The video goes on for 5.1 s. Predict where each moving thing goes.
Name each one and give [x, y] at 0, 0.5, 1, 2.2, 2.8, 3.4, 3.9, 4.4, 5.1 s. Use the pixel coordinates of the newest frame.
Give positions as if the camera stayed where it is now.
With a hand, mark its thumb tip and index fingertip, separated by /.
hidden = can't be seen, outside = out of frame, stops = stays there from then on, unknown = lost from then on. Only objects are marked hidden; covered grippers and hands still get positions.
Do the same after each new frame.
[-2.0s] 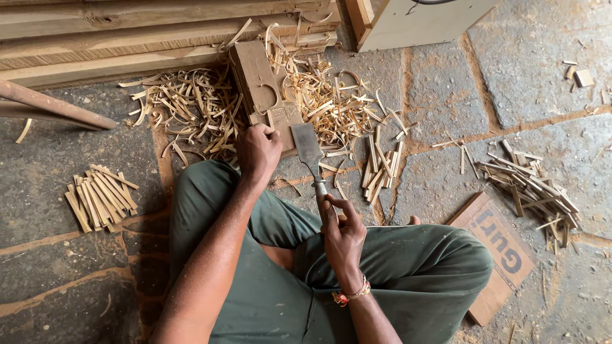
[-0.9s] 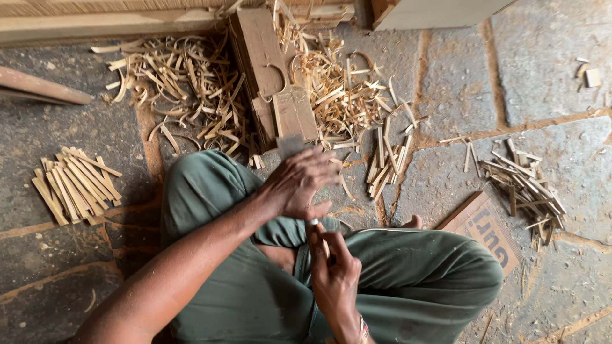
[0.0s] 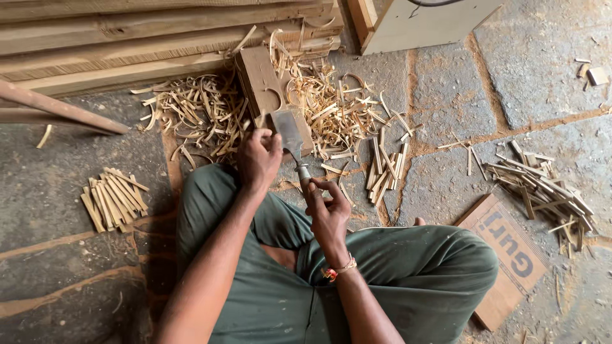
wide-blade chisel: [296, 159] [308, 157] [309, 157] [307, 195] [297, 156] [313, 188] [309, 181] [299, 157] [316, 162]
left hand: [277, 137]/[271, 141] [271, 137]/[267, 139] [279, 136]/[275, 139] [341, 214]/[333, 197] [330, 162]/[331, 132] [349, 212]/[340, 199] [345, 198]/[345, 178] [335, 164]/[337, 135] [266, 138]/[265, 144]
right hand: [312, 186]/[311, 183] [319, 187]/[319, 183] [320, 188]/[319, 185] [327, 242]/[328, 236] [310, 197]/[313, 200] [336, 236]/[335, 229] [325, 223]/[326, 226] [312, 190]/[314, 191] [326, 192]/[327, 185]

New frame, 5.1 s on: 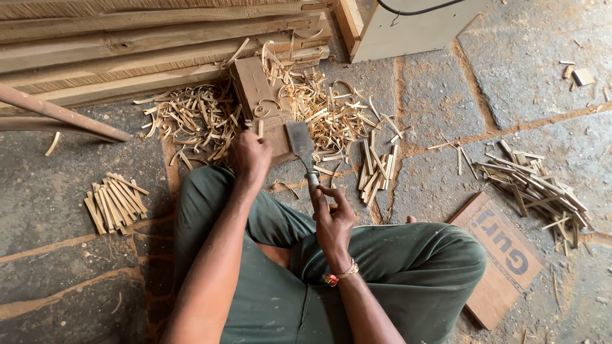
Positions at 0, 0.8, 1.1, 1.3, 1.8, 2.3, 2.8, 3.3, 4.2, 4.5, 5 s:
wide-blade chisel: [308, 164] [304, 163] [307, 164] [307, 173] [296, 198] [297, 195] [287, 160] [307, 161] [294, 163] stops
thin wooden strip: [261, 130] [265, 129] [265, 129] [266, 131] [266, 131] [266, 131] [266, 131] [266, 131] [277, 168] [283, 164] [277, 166]
left hand: [261, 144]/[261, 150] [272, 139]/[265, 140] [264, 123]/[259, 130] [303, 152]/[299, 149] [331, 208]/[323, 197] [315, 204]/[327, 178] [316, 165]/[320, 133] [273, 136]/[264, 143] [281, 158]/[280, 149] stops
right hand: [318, 193]/[319, 187] [315, 193]/[315, 187] [316, 193]/[316, 188] [322, 208]/[321, 202] [315, 239]/[314, 231] [312, 235]/[314, 238] [301, 191]/[303, 192] [318, 192]/[318, 188] [302, 192]/[302, 188] stops

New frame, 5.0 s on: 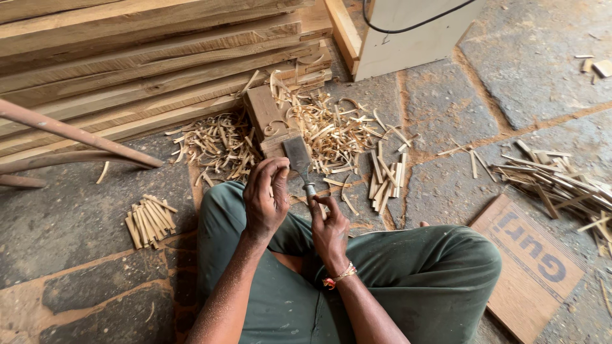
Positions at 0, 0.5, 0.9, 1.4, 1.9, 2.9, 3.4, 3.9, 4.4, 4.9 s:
wide-blade chisel: [305, 176] [305, 174] [308, 179] [292, 183] [283, 181] [298, 175] [296, 177] [310, 177] [311, 178] [318, 183]
thin wooden strip: [277, 172] [137, 217] hidden hidden hidden hidden hidden hidden hidden hidden
thin wooden strip: hidden hidden hidden hidden [368, 165] [338, 174] [321, 168] [279, 159] stops
left hand: [284, 169]/[284, 161] [144, 211]/[137, 211] [152, 184]/[151, 186] [374, 169]/[367, 170] [361, 169]/[361, 171] [326, 176]/[334, 171] [314, 171]/[321, 162] [282, 159]/[281, 162] [281, 156]/[277, 155] [300, 150]/[296, 152]
right hand: [313, 203]/[315, 200] [317, 201]/[319, 197] [312, 207]/[315, 200] [292, 225]/[296, 219] [282, 226]/[287, 227] [302, 213]/[311, 201] [302, 210]/[311, 200] [310, 209]/[322, 201] [312, 211]/[323, 203] [325, 217]/[331, 204]

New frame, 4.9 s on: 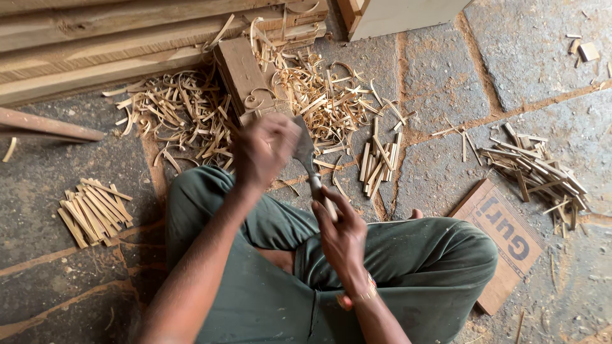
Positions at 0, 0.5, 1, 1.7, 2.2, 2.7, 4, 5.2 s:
wide-blade chisel: [309, 165] [298, 195] [298, 195] [299, 199] [285, 156] [289, 159] [320, 155] [320, 166]
thin wooden strip: [261, 131] [261, 132] [261, 132] [261, 132] [258, 128] [256, 125] [275, 123] hidden
left hand: [291, 127]/[284, 127] [335, 215]/[310, 213] [336, 216]/[308, 214] [323, 214]/[332, 198] [319, 159]/[323, 134] [261, 111]/[256, 90] [279, 124]/[267, 123] [297, 130]/[292, 125]
right hand: [317, 206]/[323, 190] [315, 249]/[320, 232] [315, 250]/[319, 235] [316, 250]/[316, 248] [302, 198]/[304, 197] [305, 196]/[305, 188] [333, 194]/[333, 184] [338, 208]/[337, 197]

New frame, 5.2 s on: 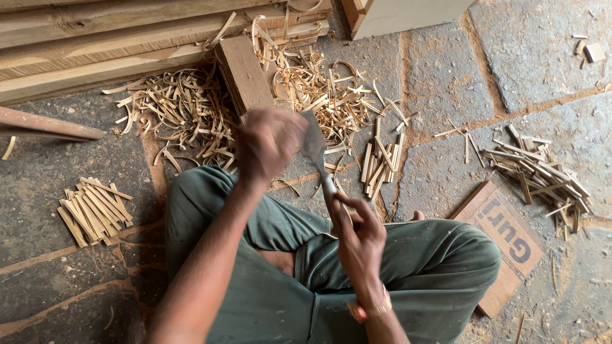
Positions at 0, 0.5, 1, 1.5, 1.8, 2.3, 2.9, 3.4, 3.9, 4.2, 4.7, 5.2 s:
wide-blade chisel: [320, 165] [304, 197] [304, 195] [302, 195] [287, 155] [316, 155] [308, 193] [297, 164] [318, 153] [310, 163] [310, 162] [310, 194]
left hand: [298, 129]/[293, 123] [339, 208]/[310, 206] [340, 208]/[311, 207] [334, 214]/[336, 184] [326, 162]/[330, 131] [335, 184]/[336, 157] [345, 213]/[331, 200] [329, 172]/[341, 142] [281, 136]/[277, 141] [271, 133]/[266, 137] [270, 132]/[267, 140] [338, 202]/[324, 191]
right hand: [338, 207]/[337, 197] [330, 247]/[329, 234] [330, 246]/[328, 235] [322, 245]/[320, 246] [304, 198]/[305, 199] [332, 206]/[330, 196] [335, 241]/[330, 233] [314, 209]/[314, 210] [334, 196]/[330, 187] [326, 197]/[324, 189] [325, 197]/[324, 190] [339, 247]/[337, 233]

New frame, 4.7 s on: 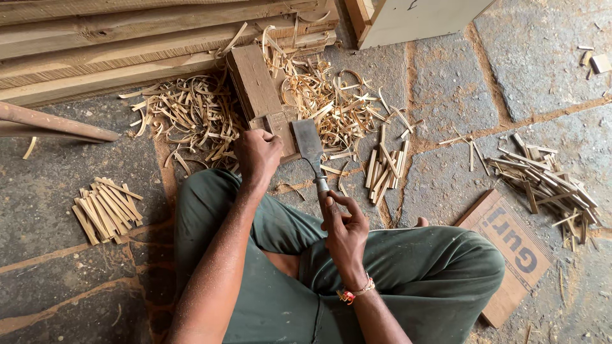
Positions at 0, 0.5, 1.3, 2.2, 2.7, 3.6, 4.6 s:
wide-blade chisel: [316, 166] [314, 197] [310, 201] [308, 202] [309, 203] [305, 205] [298, 184]
thin wooden strip: [268, 128] [272, 136] stops
left hand: [277, 137]/[274, 144] [342, 205]/[328, 194] [345, 213]/[316, 211] [346, 213]/[315, 210] [344, 208]/[324, 205] [269, 144]/[276, 132] [339, 198]/[340, 174]
right hand: [330, 201]/[329, 194] [342, 250]/[340, 236] [336, 250]/[335, 238] [334, 252]/[332, 242] [334, 253]/[333, 241] [330, 253]/[329, 240] [319, 228]/[319, 228]

